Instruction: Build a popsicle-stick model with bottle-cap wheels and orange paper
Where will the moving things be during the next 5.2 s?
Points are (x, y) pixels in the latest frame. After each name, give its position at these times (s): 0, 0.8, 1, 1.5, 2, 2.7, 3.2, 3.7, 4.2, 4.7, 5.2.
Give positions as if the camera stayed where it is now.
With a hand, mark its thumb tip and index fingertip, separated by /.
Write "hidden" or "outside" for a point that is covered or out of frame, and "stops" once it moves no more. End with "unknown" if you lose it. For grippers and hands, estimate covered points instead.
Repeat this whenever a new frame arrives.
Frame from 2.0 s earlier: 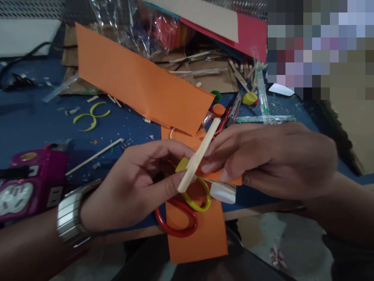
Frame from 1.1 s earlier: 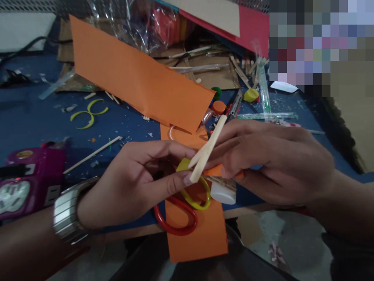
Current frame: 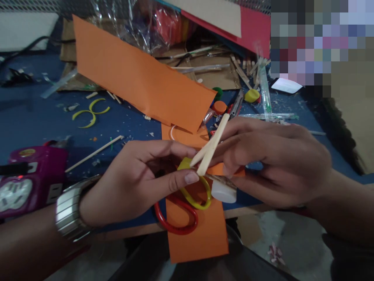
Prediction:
popsicle-stick scooter model with bottle-cap wheels: (205, 166) (205, 165) (205, 165) (204, 163) (202, 173) (201, 165) (197, 158) (193, 150) (193, 144) (196, 148) (198, 153)
small orange paper strip: (220, 169) (219, 170) (220, 170) (220, 170) (219, 174) (215, 164) (207, 159) (199, 154) (195, 142) (198, 146) (201, 152)
left hand: (200, 177)/(205, 171) (202, 178)/(208, 164) (201, 178)/(208, 168) (202, 175)/(206, 163) (199, 175)/(201, 162) (200, 169)/(199, 158) (195, 161)/(199, 158) (192, 157)/(197, 145) (195, 150)/(185, 143) (201, 163)/(188, 150) (200, 169)/(190, 156)
right hand: (223, 173)/(227, 181) (240, 169)/(222, 181) (244, 167)/(226, 178) (248, 163)/(227, 179) (250, 164)/(218, 169) (211, 181)/(202, 169) (212, 183)/(193, 164) (211, 179)/(191, 152) (201, 190)/(189, 139) (199, 174)/(190, 149) (199, 185)/(188, 153)

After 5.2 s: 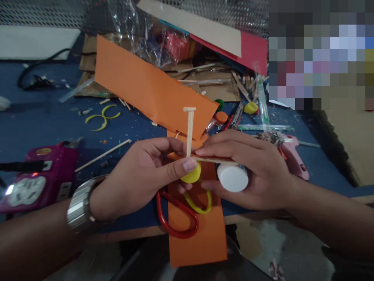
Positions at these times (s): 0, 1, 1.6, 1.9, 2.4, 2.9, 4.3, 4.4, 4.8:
popsicle-stick scooter model with bottle-cap wheels: (203, 158) (204, 161) (204, 161) (201, 155) (200, 156) (186, 150) (198, 167) (198, 166) (198, 163)
small orange paper strip: (206, 157) (207, 160) (207, 161) (206, 153) (205, 155) (202, 145) (206, 165) stops
left hand: (205, 172)/(195, 160) (209, 173)/(195, 162) (202, 165)/(192, 158) (197, 160)/(191, 154) (197, 162)/(192, 153) (198, 160)/(182, 142) (199, 170)/(202, 160) (198, 171)/(202, 161) (201, 173)/(200, 160)
right hand: (202, 188)/(195, 158) (201, 194)/(195, 161) (204, 189)/(195, 155) (204, 187)/(196, 148) (209, 184)/(198, 150) (210, 184)/(207, 114) (216, 178)/(209, 164) (215, 171)/(210, 165) (214, 169)/(210, 165)

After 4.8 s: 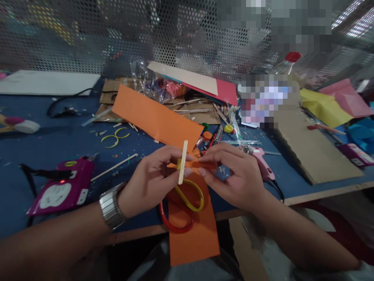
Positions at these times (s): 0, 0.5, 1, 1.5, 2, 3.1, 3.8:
popsicle-stick scooter model with bottle-cap wheels: (192, 165) (191, 164) (181, 162) (180, 166) (181, 163) (185, 155) (186, 159)
small orange paper strip: (196, 165) (196, 164) (188, 159) (189, 162) (187, 161) (187, 158) (189, 163)
left hand: (194, 172)/(193, 163) (193, 170)/(193, 162) (188, 161)/(186, 158) (189, 166)/(187, 163) (193, 161)/(181, 147) (189, 158)/(185, 171) (189, 161)/(180, 172)
right hand: (202, 168)/(200, 165) (201, 170)/(199, 166) (191, 164)/(190, 162) (190, 166)/(191, 166) (189, 168)/(192, 166) (187, 167)/(194, 166) (188, 172)/(194, 170)

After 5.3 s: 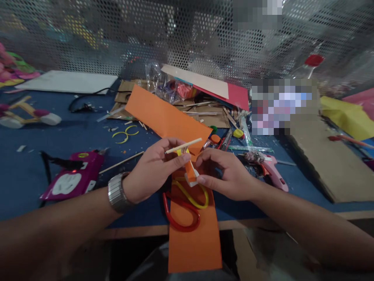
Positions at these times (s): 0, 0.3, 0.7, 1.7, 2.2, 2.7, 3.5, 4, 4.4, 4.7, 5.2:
popsicle-stick scooter model with bottle-cap wheels: (188, 163) (190, 164) (191, 163) (190, 163) (192, 167) (194, 164) (190, 157) (187, 160) (187, 162) (190, 168) (191, 176)
small orange paper strip: (190, 169) (192, 172) (194, 172) (210, 148) hidden hidden hidden hidden hidden hidden hidden
left hand: (193, 154)/(186, 148) (195, 156)/(185, 152) (199, 161)/(184, 155) (195, 150)/(199, 155) (196, 162)/(199, 157) (198, 161)/(197, 160) (194, 151)/(192, 152) (200, 169)/(193, 161) (199, 169)/(193, 163) (196, 173)/(197, 165) (200, 175)/(199, 170)
right hand: (194, 182)/(197, 170) (193, 193)/(197, 173) (195, 188)/(194, 172) (209, 150)/(211, 151) (209, 157)/(209, 152) (199, 200)/(190, 158) (199, 183)/(198, 156) (200, 175)/(196, 161) (201, 170)/(193, 163) (201, 172)/(195, 170) (200, 170)/(198, 174)

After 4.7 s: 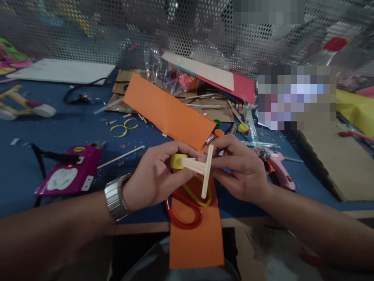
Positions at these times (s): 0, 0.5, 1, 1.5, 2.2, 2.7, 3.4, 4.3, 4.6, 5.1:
popsicle-stick scooter model with bottle-cap wheels: (193, 164) (194, 172) (193, 173) (195, 179) (195, 178) (196, 177) (195, 179) (195, 174) (193, 167) (193, 162)
left hand: (199, 169)/(200, 161) (203, 171)/(203, 166) (205, 170)/(203, 166) (204, 175)/(207, 172) (202, 175)/(206, 170) (204, 176)/(204, 170) (199, 174)/(205, 171) (194, 175)/(201, 169) (198, 173)/(199, 162) (203, 168)/(197, 163)
right hand: (204, 168)/(198, 166) (203, 166)/(201, 170) (205, 168)/(207, 166) (207, 174)/(207, 173) (207, 175)/(207, 174) (209, 174)/(211, 171) (204, 172)/(206, 173) (209, 175)/(211, 181) (226, 150)/(227, 152) (231, 140)/(225, 155)

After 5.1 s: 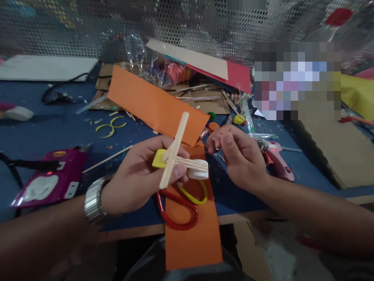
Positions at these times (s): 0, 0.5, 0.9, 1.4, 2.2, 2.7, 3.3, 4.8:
popsicle-stick scooter model with bottle-cap wheels: (181, 162) (183, 163) (187, 166) (188, 167) (186, 165) (184, 163) (181, 163) (176, 160)
left hand: (192, 168)/(186, 162) (193, 174)/(189, 169) (196, 177)/(193, 175) (198, 177)/(189, 176) (197, 177)/(189, 175) (196, 181)/(189, 168) (191, 166)/(183, 165) (186, 163)/(180, 160)
right hand: (222, 135)/(218, 151) (196, 191)/(195, 176) (192, 195)/(200, 181) (189, 197)/(209, 188) (201, 176)/(201, 179) (200, 173)/(203, 177) (200, 170)/(197, 164) (209, 150)/(208, 152)

